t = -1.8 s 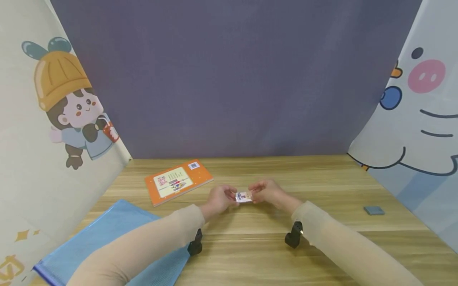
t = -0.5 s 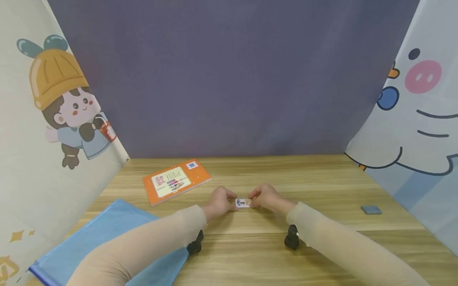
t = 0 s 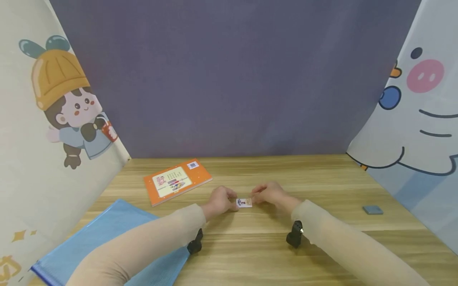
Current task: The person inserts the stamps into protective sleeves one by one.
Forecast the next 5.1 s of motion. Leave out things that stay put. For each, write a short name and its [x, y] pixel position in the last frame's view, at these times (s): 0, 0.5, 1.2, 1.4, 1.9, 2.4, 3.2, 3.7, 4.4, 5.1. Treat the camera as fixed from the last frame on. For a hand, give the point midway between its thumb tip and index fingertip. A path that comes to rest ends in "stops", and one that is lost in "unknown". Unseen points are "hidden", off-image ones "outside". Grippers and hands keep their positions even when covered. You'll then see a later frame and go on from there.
green stamp: hidden [269, 189] [268, 189] [269, 189] [268, 189] [268, 190] [267, 189] [267, 190] [267, 189] [264, 177]
small clear protective sleeve: hidden hidden [272, 221] [272, 221] [274, 217] [275, 216] [275, 217] [276, 219] [271, 213] [257, 189]
left hand: [241, 203] [262, 204] [277, 217] [276, 218] [276, 221] [277, 222] [278, 222] [277, 221] [273, 213] [258, 188]
right hand: [256, 197] [267, 181] [271, 188] [272, 188] [272, 191] [272, 191] [271, 191] [271, 191] [271, 191] [268, 177]

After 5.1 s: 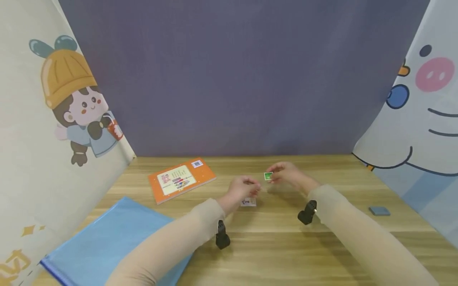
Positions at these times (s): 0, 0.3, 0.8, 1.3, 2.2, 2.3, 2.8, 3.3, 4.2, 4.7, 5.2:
green stamp: [268, 176] [265, 174] [261, 164] [258, 159] [256, 162] stops
small clear protective sleeve: [261, 188] [255, 176] [252, 168] [248, 161] stops
left hand: [262, 187] [256, 174] [253, 166] [251, 164] stops
right hand: [272, 176] [269, 172] [265, 164] [264, 159] [261, 162] [261, 162] [261, 164] [262, 161] [261, 161] [259, 162] [259, 164]

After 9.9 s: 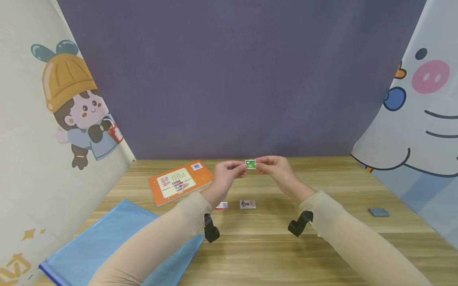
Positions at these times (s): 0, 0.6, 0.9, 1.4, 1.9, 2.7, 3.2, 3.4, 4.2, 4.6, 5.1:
green stamp: [250, 164] [250, 165] [250, 166] [250, 165] [255, 170] [267, 183] [272, 190] [273, 192] [278, 201] stops
small clear protective sleeve: [250, 164] [250, 165] [250, 166] [250, 165] [255, 170] [267, 183] [272, 190] [273, 192] [278, 201] stops
left hand: [248, 165] [249, 167] [249, 167] [248, 168] [254, 171] [264, 184] [270, 192] [271, 195] [277, 203] stops
right hand: [258, 164] [258, 165] [258, 166] [259, 163] [262, 168] [274, 181] [278, 188] [280, 191] [284, 201] stops

